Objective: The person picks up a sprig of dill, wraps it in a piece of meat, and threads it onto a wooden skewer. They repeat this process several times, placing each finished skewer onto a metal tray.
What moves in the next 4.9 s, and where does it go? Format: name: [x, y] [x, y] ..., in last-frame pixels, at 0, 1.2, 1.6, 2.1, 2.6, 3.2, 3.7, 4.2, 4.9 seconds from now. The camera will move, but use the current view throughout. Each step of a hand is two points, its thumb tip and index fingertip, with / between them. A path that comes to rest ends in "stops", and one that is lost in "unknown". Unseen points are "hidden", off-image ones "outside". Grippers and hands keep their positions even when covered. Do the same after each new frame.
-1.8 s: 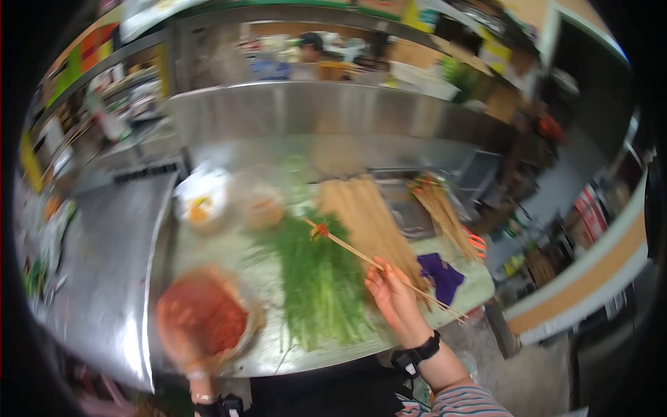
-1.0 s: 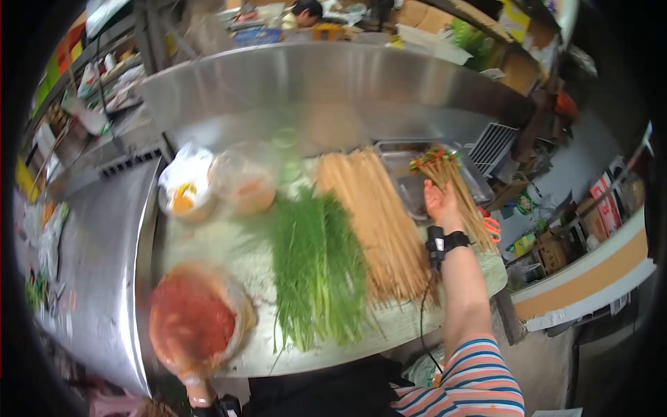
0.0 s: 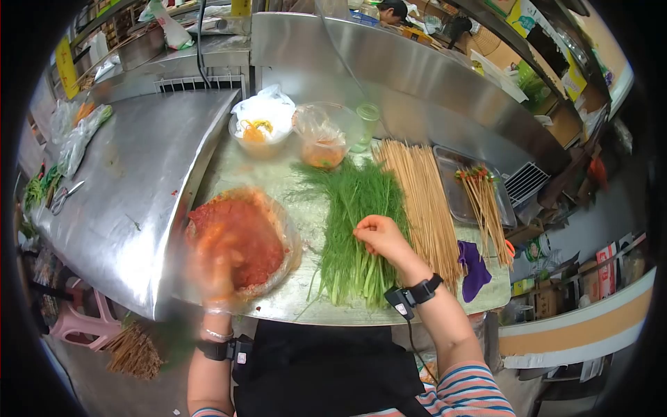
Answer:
dill sprig: [357, 236] [333, 275] [326, 270] [315, 263] [314, 258] [322, 280] [325, 281] [325, 287] [317, 295]
piece of marinated meat: hidden hidden hidden hidden hidden hidden hidden [205, 230] [229, 260]
left hand: [220, 248]/[217, 230] [332, 296]/[333, 290] [302, 264]/[308, 256] [289, 260]/[290, 257] [285, 261]/[289, 256] [253, 279]/[251, 269] [229, 211]/[220, 205] [205, 223]/[208, 215] [228, 254]/[234, 244]
right hand: [356, 233]/[358, 235] [336, 266]/[334, 263] [335, 266]/[335, 263] [345, 275]/[342, 252] [319, 267]/[315, 254] [334, 278]/[333, 273] [335, 279]/[334, 275] [336, 281]/[335, 277] [328, 294]/[328, 287]

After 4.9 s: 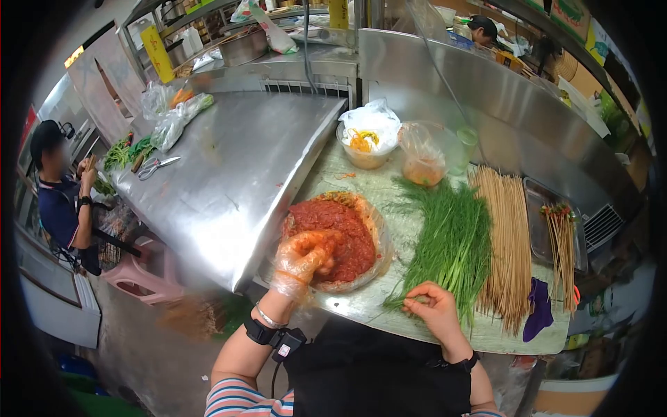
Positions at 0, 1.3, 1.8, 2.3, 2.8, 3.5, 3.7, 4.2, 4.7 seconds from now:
dill sprig: [397, 302] [351, 253] [342, 258] [349, 252] [343, 237] [368, 264] [376, 266] [376, 266] [368, 261]
piece of marinated meat: [325, 253] [336, 262] [332, 267] [336, 262] [334, 254] [365, 273] [368, 275] [366, 279] [357, 272]
pair of wooden skewers: hidden hidden hidden [519, 253] [528, 232] [456, 261] [458, 249] [465, 242] [464, 227]
left hand: [326, 248]/[333, 240] [346, 253]/[348, 245] [340, 256]/[341, 246] [347, 258]/[347, 248] [338, 251]/[339, 234] [351, 266]/[355, 253] [355, 271]/[358, 257] [357, 272]/[358, 256] [342, 266]/[353, 259]
right hand: [408, 303]/[409, 297] [510, 234]/[512, 233] [515, 241]/[516, 248] [512, 250]/[516, 254] [536, 221]/[528, 223] [448, 245]/[430, 251] [437, 237]/[423, 245] [427, 237]/[415, 248] [415, 232]/[403, 242]

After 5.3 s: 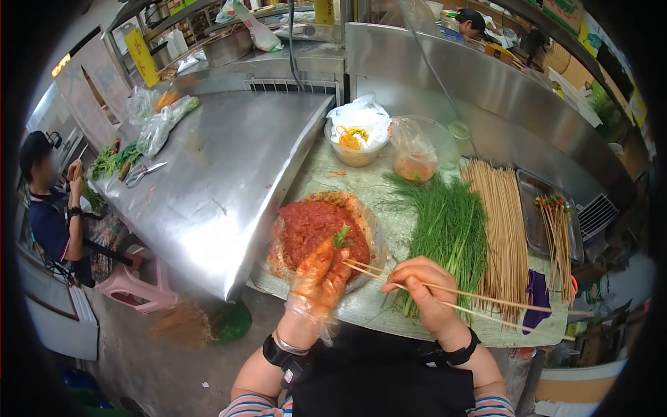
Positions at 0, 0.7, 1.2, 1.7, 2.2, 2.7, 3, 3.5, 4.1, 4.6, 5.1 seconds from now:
dill sprig: [341, 238] [342, 237] [344, 237] [345, 237] [321, 222] [506, 202] [543, 197] [543, 197] hidden hidden hidden
piece of marinated meat: [340, 255] [334, 254] [341, 247] [343, 244] [306, 235] [471, 208] [545, 193] [545, 193] hidden hidden hidden
pair of wooden skewers: [456, 299] [434, 342] [405, 313] [399, 308] [402, 282] [464, 268] [547, 243] [547, 243] hidden hidden hidden
dill sprig: hidden hidden hidden hidden hidden hidden hidden hidden hidden [436, 271] [424, 260]
left hand: [322, 253]/[326, 241] [328, 257]/[327, 241] [326, 256]/[327, 243] [329, 253]/[330, 238] [309, 240]/[291, 216] [306, 234]/[298, 207] [313, 240]/[289, 210] [319, 241]/[304, 215] [316, 240]/[309, 223] stops
right hand: [411, 279]/[397, 280] [375, 295]/[371, 284] [355, 294]/[366, 255] [382, 307]/[375, 299] [428, 300]/[420, 289] [509, 278]/[503, 267] [568, 238]/[564, 232] [506, 235]/[504, 232] [419, 271]/[432, 273] [438, 258]/[437, 262] [423, 258]/[432, 261]

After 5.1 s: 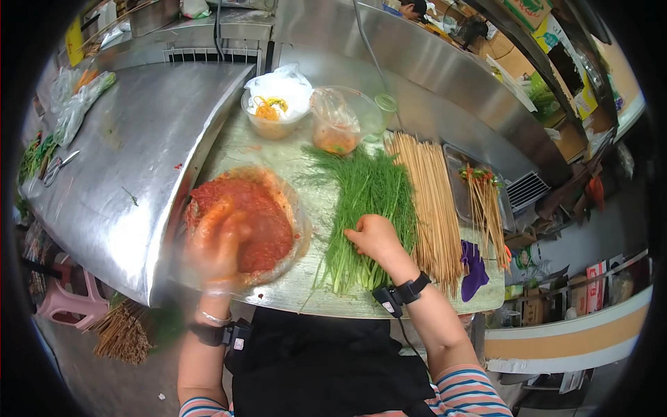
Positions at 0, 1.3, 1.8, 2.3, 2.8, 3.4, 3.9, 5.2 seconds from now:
dill sprig: [352, 236] [365, 205] [364, 233] [335, 260] [328, 253] [337, 264] [343, 267] [344, 267]
left hand: [231, 223]/[227, 205] [230, 224]/[230, 209] [237, 227]/[233, 212] [333, 273]/[331, 256] [299, 250]/[299, 243] [317, 267]/[317, 255] [219, 237]/[220, 228] [277, 241]/[280, 232]
right hand: [351, 234]/[361, 236] [369, 199]/[361, 196] [359, 228]/[356, 227] [346, 258]/[347, 254] [359, 265]/[359, 242] [334, 274]/[334, 260] [348, 267]/[349, 263] [351, 267]/[352, 264]

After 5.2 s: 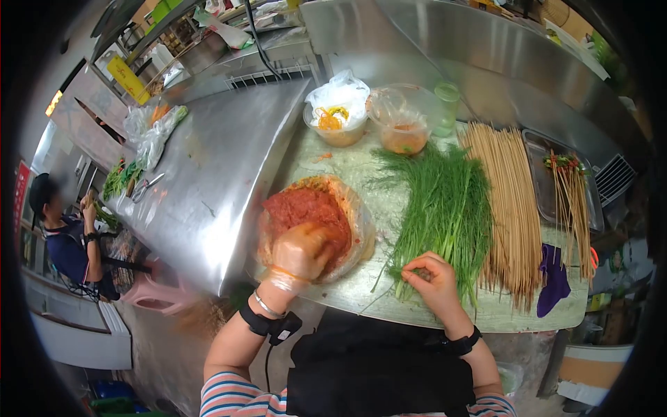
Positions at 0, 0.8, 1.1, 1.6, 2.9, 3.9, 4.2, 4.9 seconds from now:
dill sprig: [400, 273] [385, 268] [350, 257] [343, 257] [344, 226] [353, 254] [362, 252] [362, 250]
piece of marinated meat: [323, 248] [315, 226] [344, 260] [333, 266] [343, 244] [354, 265] stops
pair of wooden skewers: hidden hidden hidden hidden [479, 221] [443, 244] [452, 240] [438, 230]
left hand: [330, 246]/[332, 238] [300, 237]/[304, 230] [322, 263]/[329, 248] [319, 266]/[321, 254] [305, 249]/[312, 231] [328, 273]/[327, 250] [331, 270]/[332, 247] [319, 263]/[332, 251]
right hand: [407, 274]/[408, 271] [384, 279]/[383, 272] [342, 268]/[341, 261] [382, 255]/[385, 240] [466, 224]/[463, 221] [421, 228]/[403, 243] [419, 226]/[403, 241] [405, 220]/[392, 234]

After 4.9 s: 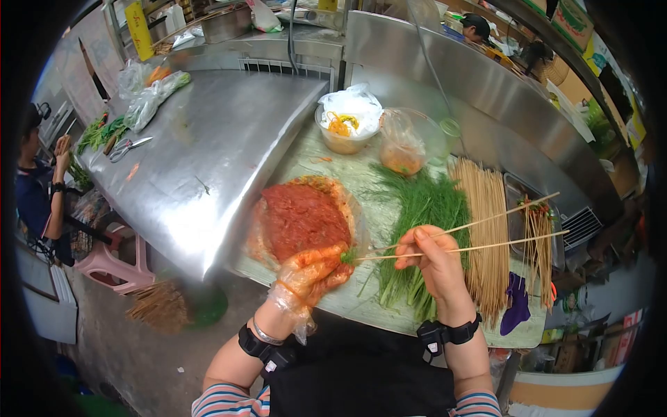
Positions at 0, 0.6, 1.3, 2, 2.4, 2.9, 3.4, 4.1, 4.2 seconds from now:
dill sprig: [349, 255] [330, 232] [322, 226] [310, 202] [526, 205] [526, 205] hidden hidden hidden
piece of marinated meat: [342, 266] [330, 248] [318, 242] [300, 212] [527, 203] [527, 203] hidden hidden hidden
pair of wooden skewers: [451, 241] [446, 295] [390, 323] [436, 282] [541, 249] [529, 248] stops
dill sprig: hidden hidden hidden hidden hidden hidden [464, 262] [488, 254] [485, 254]
left hand: [328, 260]/[338, 250] [310, 241]/[317, 229] [304, 240]/[305, 223] [261, 219]/[265, 190] [283, 225]/[270, 198] [288, 227]/[275, 199] [300, 227]/[297, 203] [288, 225]/[284, 207] [287, 225]/[283, 207]
right hand: [423, 229]/[407, 240] [401, 268]/[385, 272] [348, 286]/[347, 279] [432, 283]/[422, 276] [557, 239]/[554, 230] [519, 230]/[513, 230] [466, 263]/[467, 263] [499, 245]/[496, 246] [495, 245]/[490, 242]

